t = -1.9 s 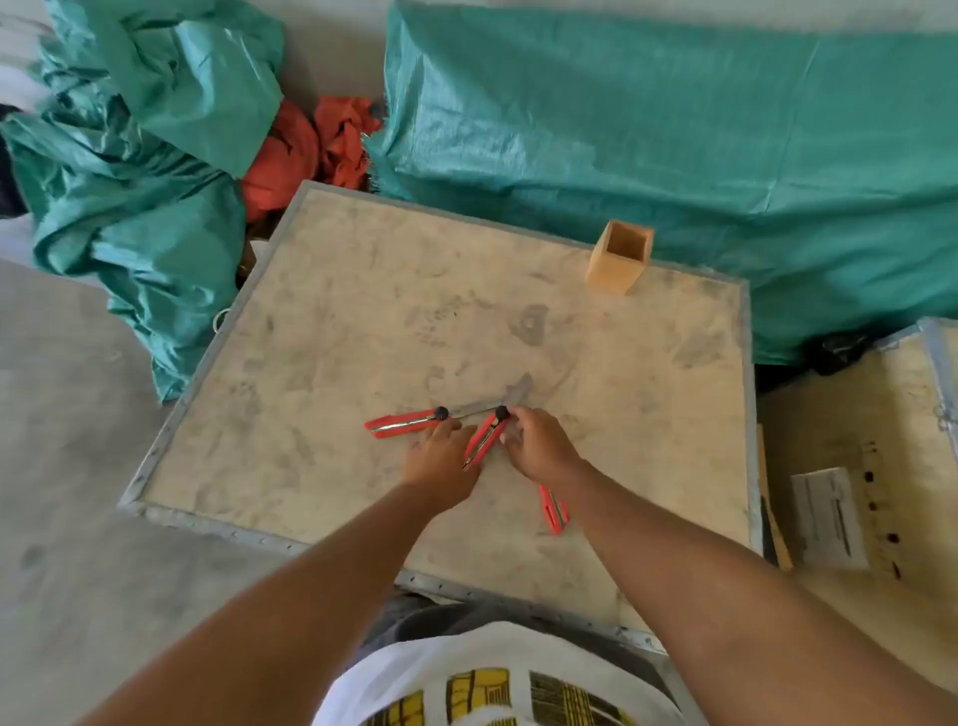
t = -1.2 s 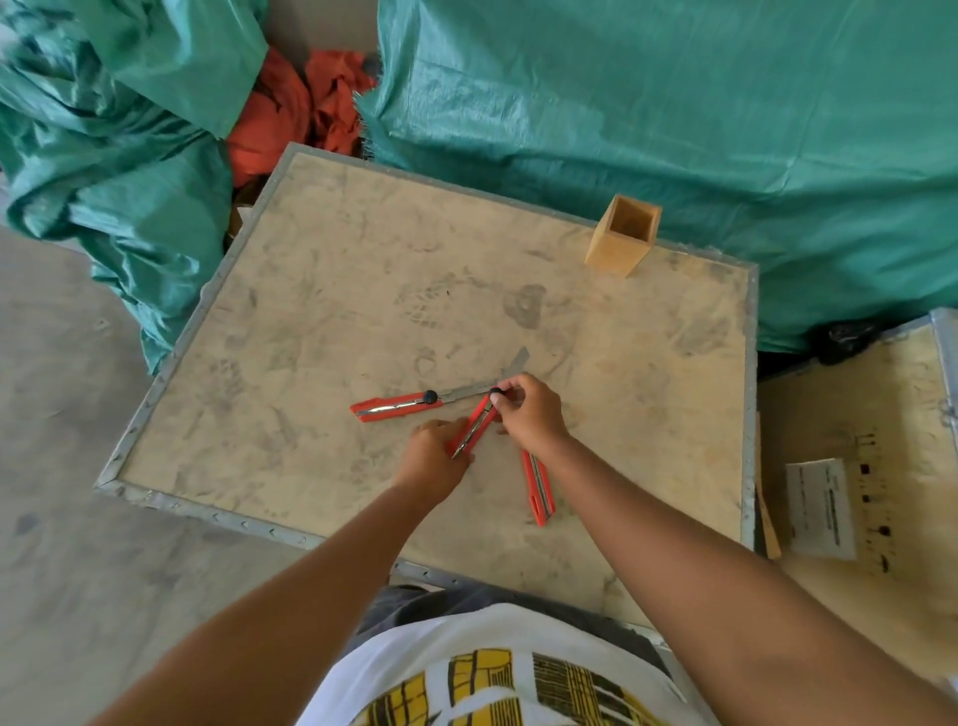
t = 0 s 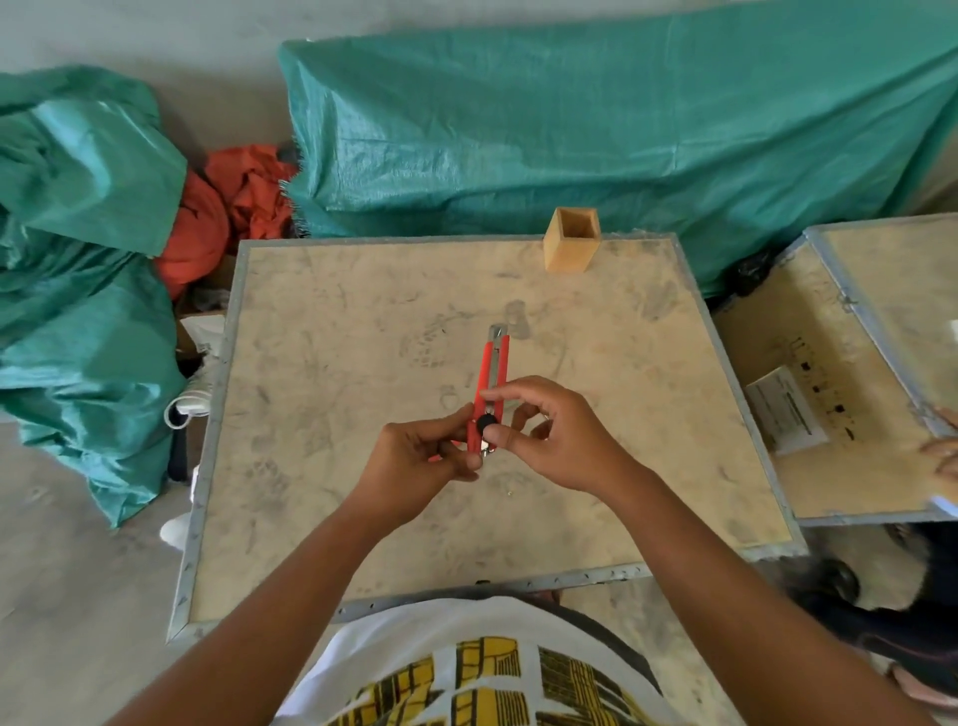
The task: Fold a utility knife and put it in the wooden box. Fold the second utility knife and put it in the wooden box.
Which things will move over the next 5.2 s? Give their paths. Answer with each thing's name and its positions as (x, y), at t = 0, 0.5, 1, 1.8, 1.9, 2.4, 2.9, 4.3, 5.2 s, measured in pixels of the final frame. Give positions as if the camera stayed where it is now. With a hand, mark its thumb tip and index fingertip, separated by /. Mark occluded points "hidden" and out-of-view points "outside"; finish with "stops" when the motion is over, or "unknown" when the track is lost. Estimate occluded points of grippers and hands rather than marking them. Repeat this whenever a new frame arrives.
red utility knife: (489, 392) (531, 361) (594, 286) (588, 213) stops
red utility knife: (455, 469) (455, 469) (455, 469) (455, 469) (455, 469) (455, 469) (455, 469) (473, 434) (531, 352)
left hand: (477, 463)/(483, 408) (528, 439)/(523, 383) (579, 351)/(593, 294) (586, 244)/(560, 201) (584, 245)/(558, 204) (579, 239)/(566, 205) (497, 334)/(479, 312) (449, 463)/(458, 421) (564, 419)/(552, 373)
right hand: (488, 433)/(482, 404) (536, 406)/(536, 387) (610, 290)/(601, 275) (598, 215)/(589, 205) (597, 216)/(587, 205) (599, 223)/(592, 208) (527, 342)/(516, 330) (482, 390)/(481, 382) (567, 388)/(549, 366)

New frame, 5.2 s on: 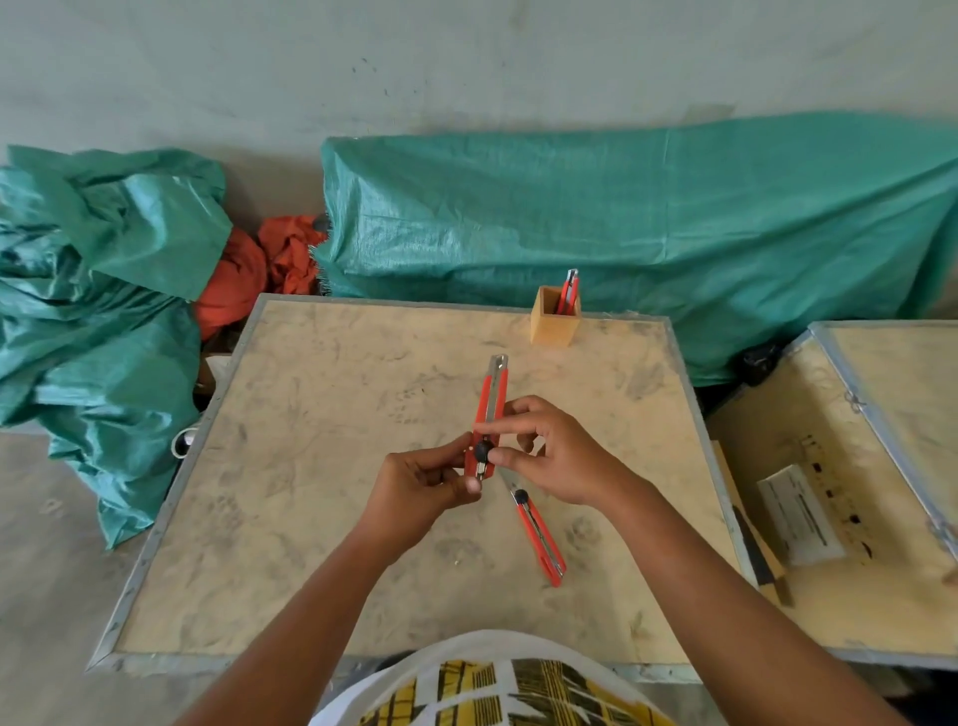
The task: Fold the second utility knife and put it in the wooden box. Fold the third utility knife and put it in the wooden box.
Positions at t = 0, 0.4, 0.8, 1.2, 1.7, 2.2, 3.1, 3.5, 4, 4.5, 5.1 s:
red utility knife: (488, 418) (492, 409) (509, 407) (531, 391) (576, 310) (567, 279) (556, 292) stops
red utility knife: (539, 534) (539, 534) (539, 534) (539, 534) (539, 534) (539, 534) (539, 534) (539, 534) (531, 535) (534, 535) (516, 507)
left hand: (481, 485)/(477, 438) (483, 485)/(477, 431) (501, 484)/(492, 428) (521, 456)/(525, 402) (561, 345)/(563, 313) (561, 318)/(539, 277) (554, 334)/(537, 299) (529, 440)/(503, 406) (560, 563)/(538, 533) (543, 565)/(538, 520) (514, 533)/(521, 487)
right hand: (489, 454)/(474, 430) (485, 454)/(478, 426) (500, 452)/(501, 428) (542, 400)/(534, 379) (586, 314)/(584, 292) (575, 277)/(570, 265) (569, 316)/(565, 302) (551, 419)/(542, 408) (538, 508)/(518, 491) (533, 496)/(530, 486) (529, 460)/(525, 448)

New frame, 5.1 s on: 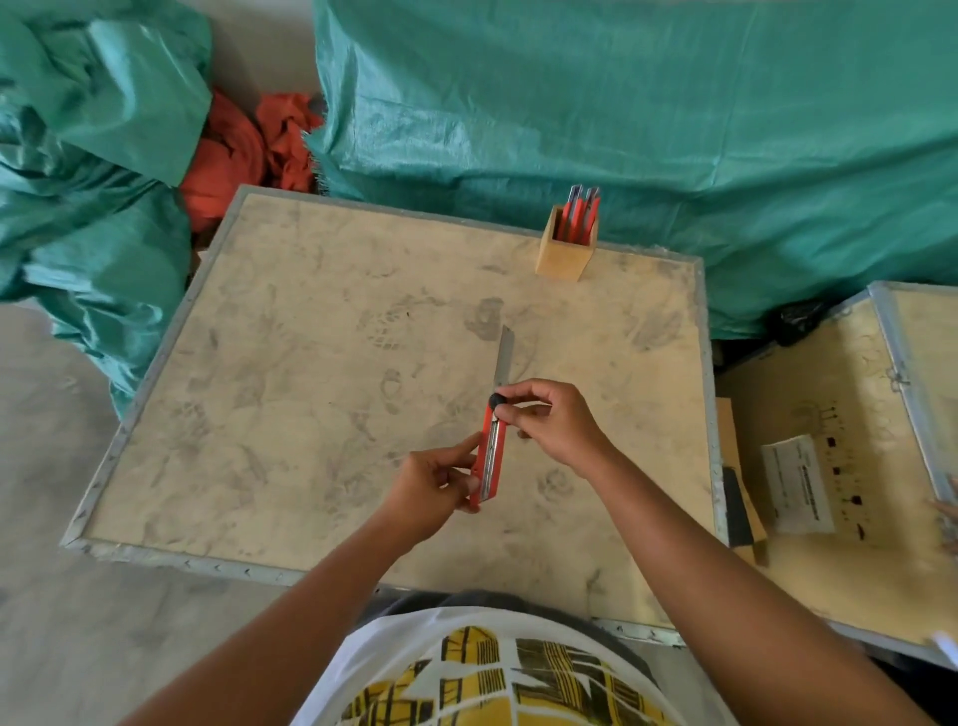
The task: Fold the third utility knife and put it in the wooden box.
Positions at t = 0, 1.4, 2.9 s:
red utility knife: (488, 451) (462, 369) (589, 218)
left hand: (472, 483)/(486, 437) (429, 420)/(441, 374) (576, 235)/(567, 191)
right hand: (500, 409)/(498, 395) (442, 416)/(440, 391) (606, 203)/(601, 191)

